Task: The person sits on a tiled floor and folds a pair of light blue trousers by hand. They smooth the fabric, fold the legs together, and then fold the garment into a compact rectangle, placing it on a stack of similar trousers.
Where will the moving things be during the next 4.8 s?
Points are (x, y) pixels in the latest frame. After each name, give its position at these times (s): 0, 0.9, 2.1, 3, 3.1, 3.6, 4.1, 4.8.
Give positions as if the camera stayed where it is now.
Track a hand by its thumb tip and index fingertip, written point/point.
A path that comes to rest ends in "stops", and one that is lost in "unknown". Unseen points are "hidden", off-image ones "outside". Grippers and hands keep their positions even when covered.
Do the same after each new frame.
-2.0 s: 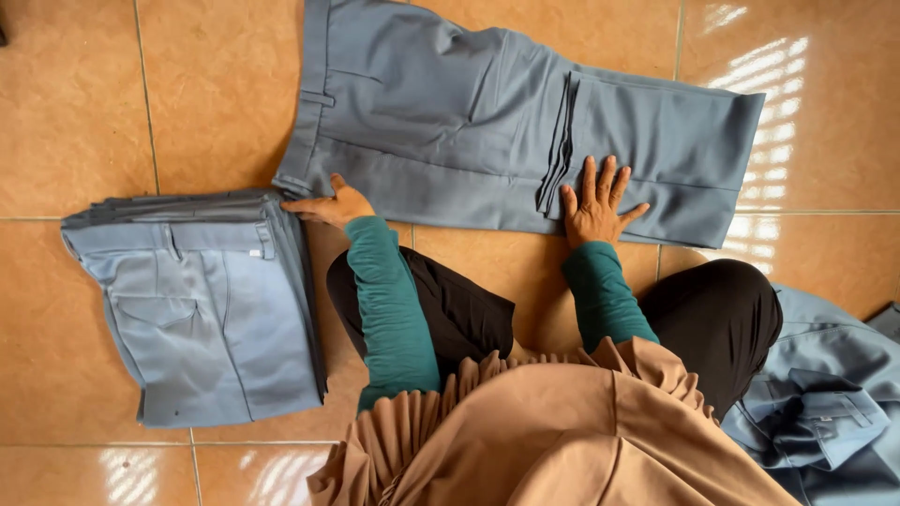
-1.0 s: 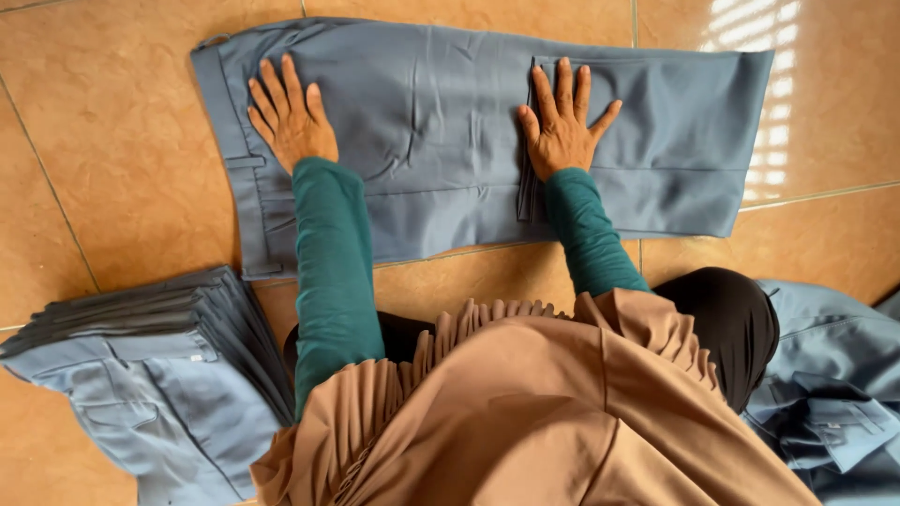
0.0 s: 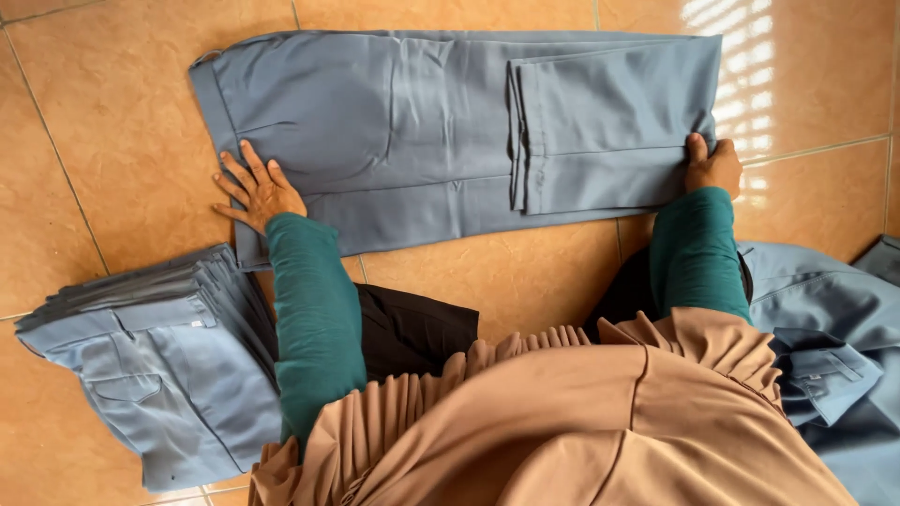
light blue trousers: (457, 134) (488, 146) (512, 180) (468, 168) (480, 174) (492, 180) (489, 178) (484, 181)
left hand: (268, 163)/(239, 144) (503, 167)/(500, 129) (521, 255)/(511, 217) (544, 278)/(544, 268) (514, 254)/(517, 249) (405, 222)/(393, 205) (392, 243)/(384, 224) (474, 229)/(460, 203)
right hand: (695, 131)/(711, 151) (688, 148)/(689, 144) (749, 222)/(767, 184) (521, 235)/(519, 202) (533, 229)/(529, 197) (553, 214)/(552, 187) (591, 205)/(611, 173) (573, 199)/(595, 176)

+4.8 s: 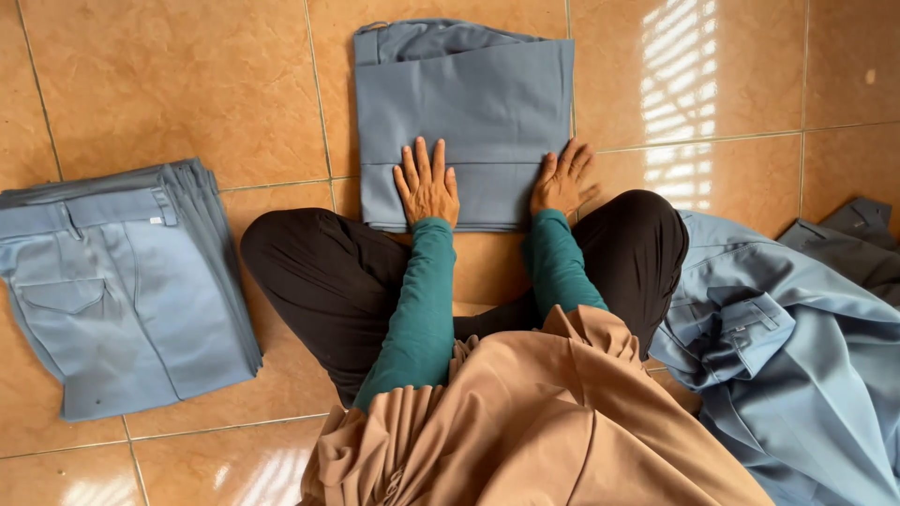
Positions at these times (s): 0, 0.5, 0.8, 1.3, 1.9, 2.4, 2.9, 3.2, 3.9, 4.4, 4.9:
light blue trousers: (464, 126) (464, 126) (462, 120) (454, 111) (452, 118) (456, 118) (465, 133) (459, 142) (418, 110) (452, 112) (461, 115)
left hand: (451, 170)/(440, 141) (449, 170)/(438, 141) (447, 165)/(436, 135) (442, 158)/(430, 128) (444, 158)/(431, 130) (391, 163)/(369, 143) (416, 190)/(373, 179) (423, 194)/(403, 190) (451, 90)/(419, 46) (358, 180)/(354, 159) (382, 177)/(360, 172)
right hand: (545, 156)/(567, 136) (513, 109)/(527, 78) (464, 113)/(471, 70) (451, 114)/(462, 79) (481, 173)/(492, 142) (522, 163)/(540, 135) (471, 227)/(495, 166) (494, 235)/(495, 172) (502, 200)/(500, 187) (538, 188)/(557, 163) (544, 194)/(552, 187)

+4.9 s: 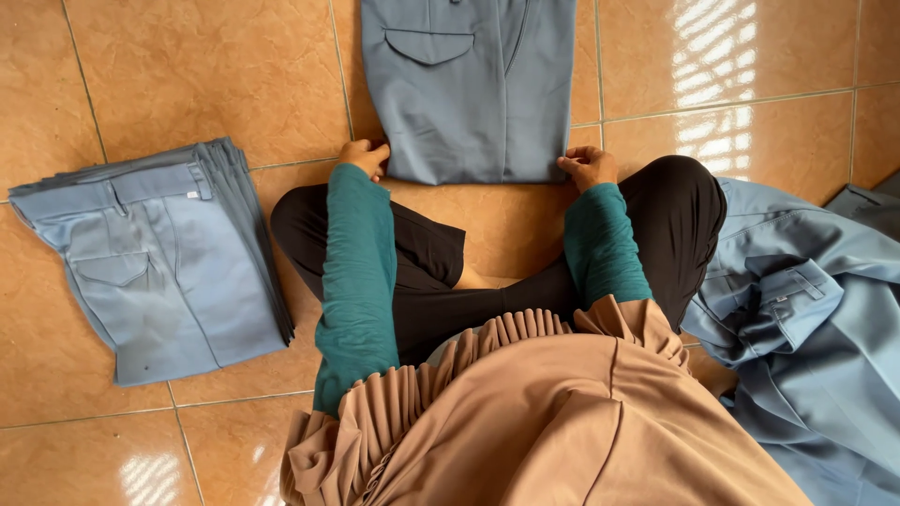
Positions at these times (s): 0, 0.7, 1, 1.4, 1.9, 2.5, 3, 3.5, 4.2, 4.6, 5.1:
left hand: (393, 148)/(372, 144) (381, 137)/(377, 139) (391, 135)/(377, 130) (374, 144)/(371, 145) (370, 151)/(363, 146) (387, 136)/(376, 122) (402, 142)/(377, 149) (390, 104)/(372, 101) (514, 78)/(509, 38) (332, 41)/(291, 33) (390, 83)/(360, 64)
right hand: (558, 161)/(567, 154) (569, 144)/(573, 145) (562, 144)/(569, 142) (557, 158)/(563, 155) (563, 176)/(565, 161) (556, 139)/(564, 141) (562, 139)/(569, 140) (561, 99)/(566, 102) (526, 51)/(544, 22) stops

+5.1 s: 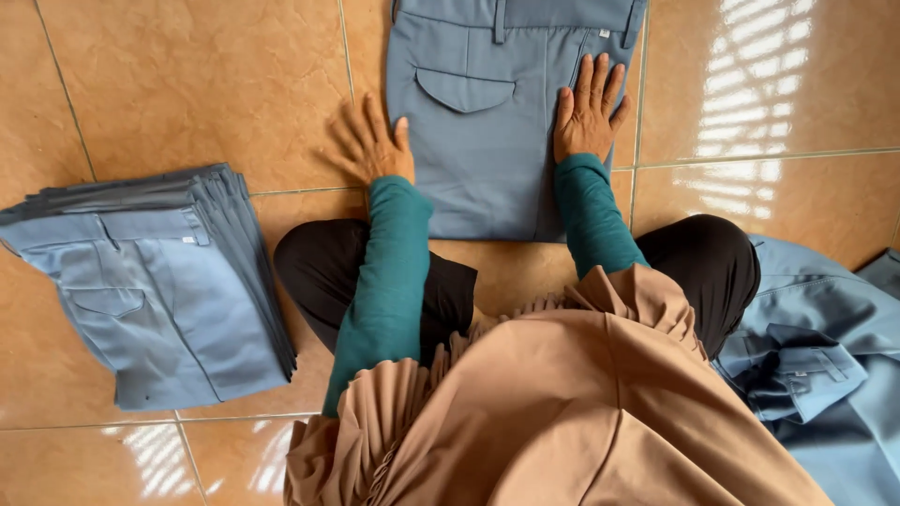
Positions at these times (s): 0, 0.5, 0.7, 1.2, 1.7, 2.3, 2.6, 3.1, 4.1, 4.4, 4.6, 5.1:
light blue trousers: (506, 115) (506, 115) (506, 115) (506, 115) (506, 115) (523, 108) (527, 108) (465, 124) (171, 288) (182, 282) (174, 285) (174, 285)
left hand: (408, 115)/(375, 92) (428, 157)/(407, 134) (443, 156)/(423, 128) (476, 171)/(472, 138) (477, 171)/(475, 139) (452, 127)/(407, 123) (451, 130)/(429, 134) (369, 117)/(353, 117) (102, 331)/(80, 342) (118, 328)/(81, 344) (101, 310)/(30, 329) (177, 256)/(132, 253)
right hand: (565, 88)/(591, 54) (586, 161)/(611, 136) (586, 161)/(619, 137) (617, 160)/(650, 147) (607, 119)/(637, 95) (594, 118)/(614, 111) (597, 115)/(614, 109) (521, 122)/(530, 101) (210, 343)/(217, 293) (224, 329)/(239, 291) (211, 256)/(214, 224) (175, 246)/(140, 216)

